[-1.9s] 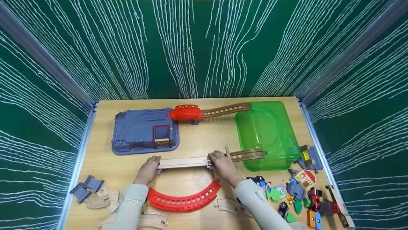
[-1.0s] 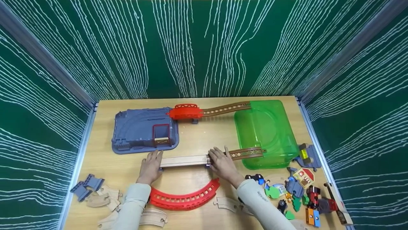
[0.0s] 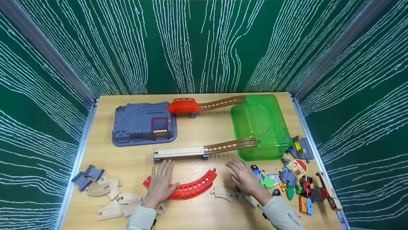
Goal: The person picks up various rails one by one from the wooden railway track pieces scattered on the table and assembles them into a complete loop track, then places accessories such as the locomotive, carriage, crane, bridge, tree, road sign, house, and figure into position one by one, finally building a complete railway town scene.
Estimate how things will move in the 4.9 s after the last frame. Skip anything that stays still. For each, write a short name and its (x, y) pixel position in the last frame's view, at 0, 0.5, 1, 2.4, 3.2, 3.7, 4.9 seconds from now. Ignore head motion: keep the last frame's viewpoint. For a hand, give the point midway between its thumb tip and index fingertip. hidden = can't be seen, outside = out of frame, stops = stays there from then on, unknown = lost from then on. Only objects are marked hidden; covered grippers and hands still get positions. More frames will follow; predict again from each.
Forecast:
left hand: (185, 171) (185, 189) (188, 190) (189, 189) (184, 190) (153, 186) (122, 188)
right hand: (236, 168) (249, 181) (249, 189) (249, 191) (250, 187) stops

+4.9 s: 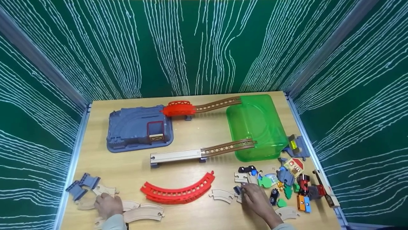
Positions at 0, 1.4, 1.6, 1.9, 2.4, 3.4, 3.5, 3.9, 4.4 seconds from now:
wooden Y-shaped switch track: (105, 192) hidden (154, 162) (179, 163) (190, 165) (137, 154) (133, 153) (117, 148) (116, 147)
right hand: (251, 188) (239, 179) (232, 176) (218, 171) (202, 173) (208, 171) (209, 172) (214, 173) (220, 173)

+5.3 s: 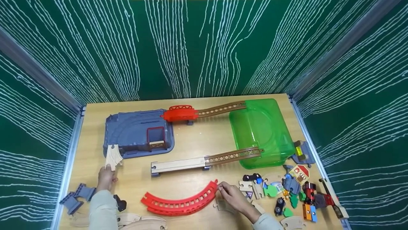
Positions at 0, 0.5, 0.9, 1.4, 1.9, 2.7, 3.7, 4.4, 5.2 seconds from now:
left hand: (119, 166) (121, 167) (121, 170) (114, 179) (97, 200) (131, 219) (188, 204) (168, 195) (104, 188)
right hand: (226, 187) (227, 187) (227, 187) (228, 187) (233, 190) (238, 197) (239, 202) (237, 199) (234, 194)

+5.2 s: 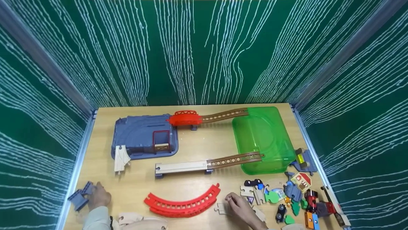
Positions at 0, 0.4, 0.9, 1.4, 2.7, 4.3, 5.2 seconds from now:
gray plastic track support: (90, 189) (93, 189) (101, 191) (143, 172) (170, 175) (137, 169) (126, 175)
left hand: (110, 186) (113, 188) (116, 190) (154, 178) (177, 172) (124, 159) (125, 159)
right hand: (235, 198) (235, 197) (236, 197) (229, 189) (178, 177) (149, 167) (135, 171)

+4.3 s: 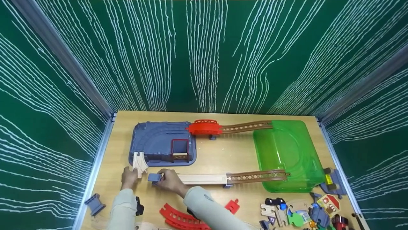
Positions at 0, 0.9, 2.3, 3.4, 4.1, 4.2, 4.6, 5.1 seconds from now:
gray plastic track support: (155, 178) (143, 182) (137, 180) stops
right hand: (167, 178) (152, 180) (149, 177) (147, 178) (145, 175) (145, 175) (146, 173) (148, 178)

